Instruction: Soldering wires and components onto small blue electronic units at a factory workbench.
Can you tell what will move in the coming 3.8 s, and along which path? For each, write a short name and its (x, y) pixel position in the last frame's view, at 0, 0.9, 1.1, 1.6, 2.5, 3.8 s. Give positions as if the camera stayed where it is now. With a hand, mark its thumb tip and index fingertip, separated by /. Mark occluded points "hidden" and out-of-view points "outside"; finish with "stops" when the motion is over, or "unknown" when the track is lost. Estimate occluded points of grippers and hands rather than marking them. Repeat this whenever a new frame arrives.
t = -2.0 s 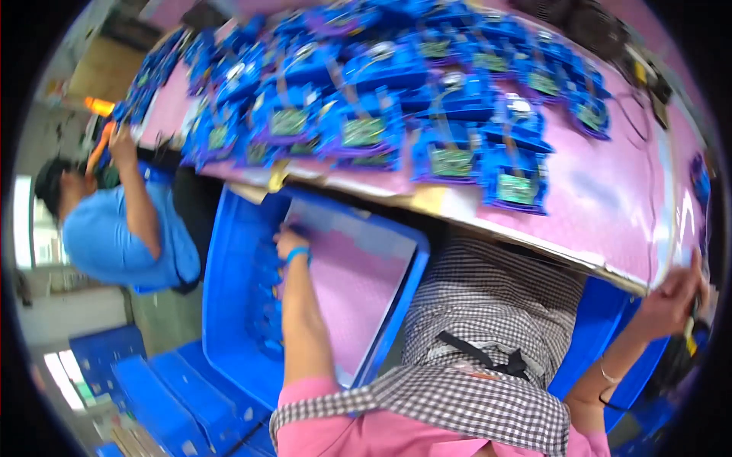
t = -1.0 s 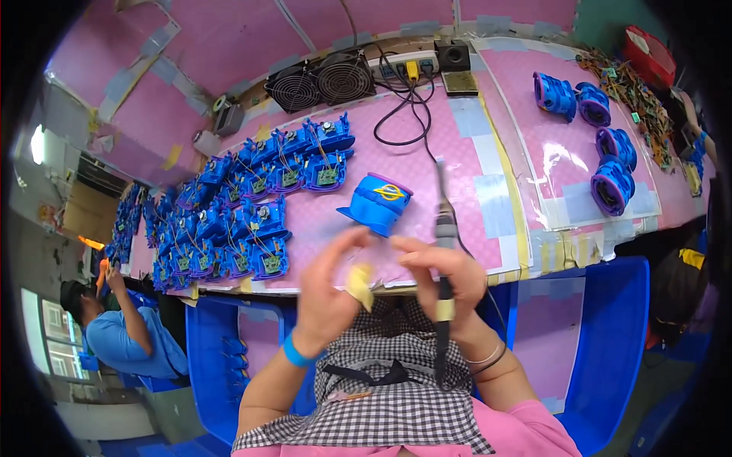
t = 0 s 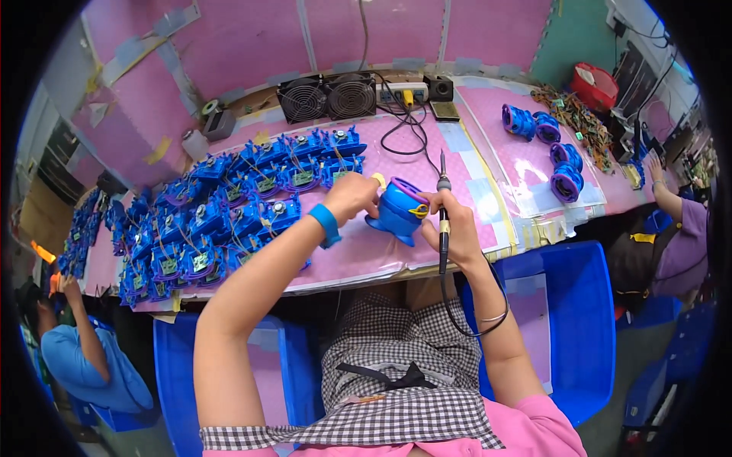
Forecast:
soldering iron: (444, 215) (424, 252) (399, 274) (423, 259) (433, 220) (452, 215)
blue shell half with speaker: (403, 206) (385, 193) (385, 193) (385, 193) (389, 204) (388, 207)
blue shell half with circuit board: (397, 216) (385, 234) (379, 253) (380, 256) (375, 267) (394, 243)
left hand: (376, 188)/(376, 204) (319, 222)/(331, 224) (340, 266)/(342, 277) (358, 270)/(356, 288) (361, 276)/(351, 291) (387, 245)/(389, 241)
right hand: (426, 219)/(437, 209) (408, 264)/(412, 261) (394, 286)/(395, 285) (398, 275)/(401, 262) (420, 230)/(430, 228) (417, 230)/(438, 204)

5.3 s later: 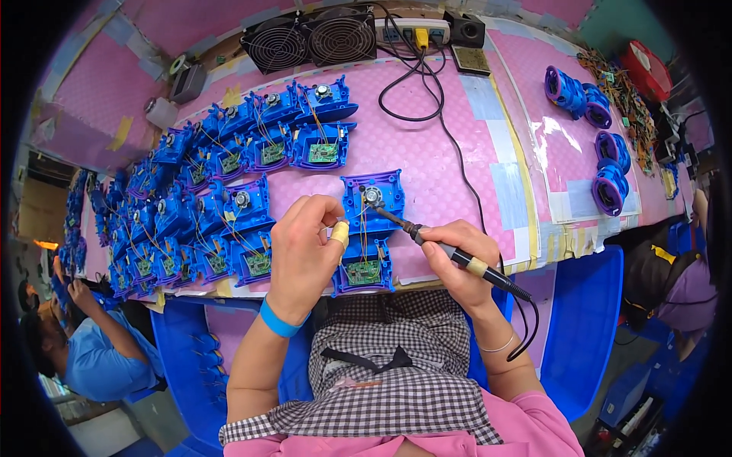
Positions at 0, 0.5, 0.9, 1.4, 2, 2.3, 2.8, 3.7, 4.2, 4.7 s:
soldering iron: (448, 250) (478, 236) (471, 234) (477, 236) (486, 237) (490, 239) (486, 237) (471, 242) stops
left hand: (340, 226)/(336, 215) (354, 225)/(355, 211) (366, 223)/(367, 207) (333, 224)/(330, 206) (348, 258)/(346, 247) (345, 253)/(335, 256) (356, 250)/(339, 217) (363, 223)/(363, 210) (371, 227)/(374, 214) (372, 225)/(374, 213)
right hand: (427, 247)/(426, 234) (458, 229)/(459, 221) (448, 231)/(447, 220) (454, 232)/(454, 222) (462, 230)/(464, 219) (468, 231)/(470, 221) (464, 231)/(465, 221) (445, 232)/(446, 225) stops

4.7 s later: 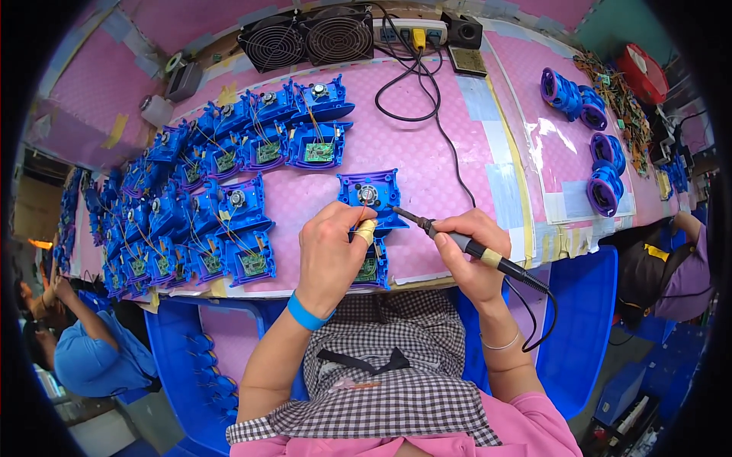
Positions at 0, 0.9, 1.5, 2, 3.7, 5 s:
soldering iron: (464, 243) (476, 241) (477, 245) (452, 245) (454, 244) (549, 216)
left hand: (367, 225)/(370, 213) (367, 226)/(368, 214) (334, 228)/(329, 211) (351, 220)/(353, 206) (353, 219)/(357, 205) (322, 240)/(320, 215)
right hand: (439, 235)/(440, 225) (454, 233)/(457, 223) (457, 238)/(459, 225) (424, 238)/(427, 225) (427, 237)/(429, 223) (555, 211)/(542, 196)

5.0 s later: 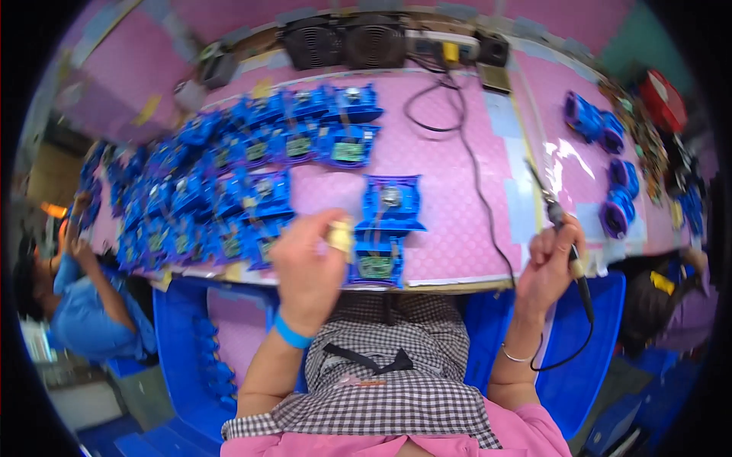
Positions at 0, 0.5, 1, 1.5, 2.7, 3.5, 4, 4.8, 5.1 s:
soldering iron: (563, 234) (561, 224) (556, 223) (585, 179) (513, 198) (526, 237) (485, 260) (477, 260) (505, 253)
blue shell half with speaker: (391, 203) (381, 195) (138, 186) hidden hidden hidden hidden hidden hidden
blue shell half with circuit board: (375, 263) (343, 239) (133, 238) hidden hidden hidden hidden hidden hidden
blue shell half with speaker: (583, 115) (583, 115) (583, 115) (583, 115) (476, 171) (412, 202) stops
blue shell half with circuit board: (581, 122) (581, 122) (581, 122) (581, 122) (406, 243) (405, 264) stops
left hand: (347, 233)/(349, 209) (369, 253)/(371, 241) (132, 208)/(136, 200) (222, 275)/(230, 303) (383, 248)/(362, 254) (337, 236)/(350, 225) (379, 227)/(388, 217) (383, 222)/(392, 209) (401, 224)/(410, 207)
right hand: (569, 230)/(558, 215) (569, 220)/(555, 204) (564, 216)/(550, 207) (579, 148)/(587, 151) (483, 181)/(503, 192) (545, 243)/(516, 216) (473, 252)/(467, 240) (460, 253)/(461, 240) (487, 244)/(486, 231)

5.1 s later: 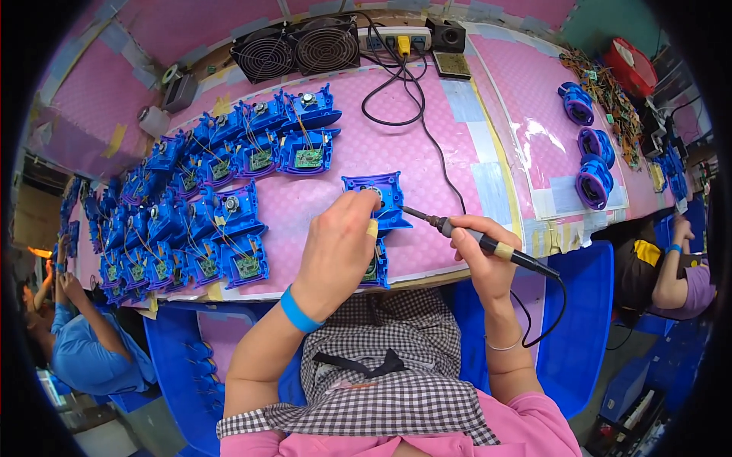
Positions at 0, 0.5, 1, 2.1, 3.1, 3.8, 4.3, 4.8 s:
soldering iron: (477, 238) (469, 237) (470, 239) (468, 239) (477, 243) (493, 242) (465, 242) (450, 245)
left hand: (366, 224)/(372, 205) (377, 215)/(381, 201) (330, 218)/(324, 208) (374, 225)/(376, 212) (373, 224)/(377, 213) (333, 214)/(334, 199) (353, 221)/(350, 205) (359, 223)/(361, 208)
right hand: (456, 231)/(454, 218) (446, 233)/(443, 221) (447, 234)/(447, 221) (445, 236)/(445, 223) (456, 238)/(456, 226) (477, 232)/(475, 224) (446, 236)/(443, 224) (426, 236)/(426, 223)

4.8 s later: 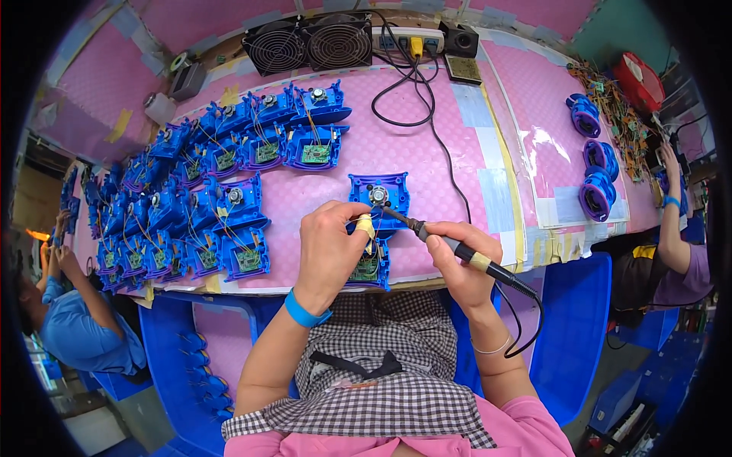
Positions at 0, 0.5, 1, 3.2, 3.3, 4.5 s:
soldering iron: (454, 248) (454, 243) (484, 241) (592, 231) (590, 231) (437, 218)
blue shell half with speaker: (597, 194) (597, 194) (597, 194) (597, 185) (592, 185) (388, 179)
blue shell half with circuit board: (595, 201) (595, 201) (595, 201) (590, 192) (585, 192) (364, 259)
left hand: (363, 222)/(366, 207) (364, 219)/(365, 207) (363, 220)/(366, 208) (312, 247)/(325, 246) (308, 248)/(322, 248) (348, 276)/(331, 283)
right hand: (430, 238)/(431, 225) (429, 238)/(429, 224) (463, 233)/(460, 220) (590, 208)/(598, 208) (589, 209)/(596, 210) (423, 210)/(426, 211)

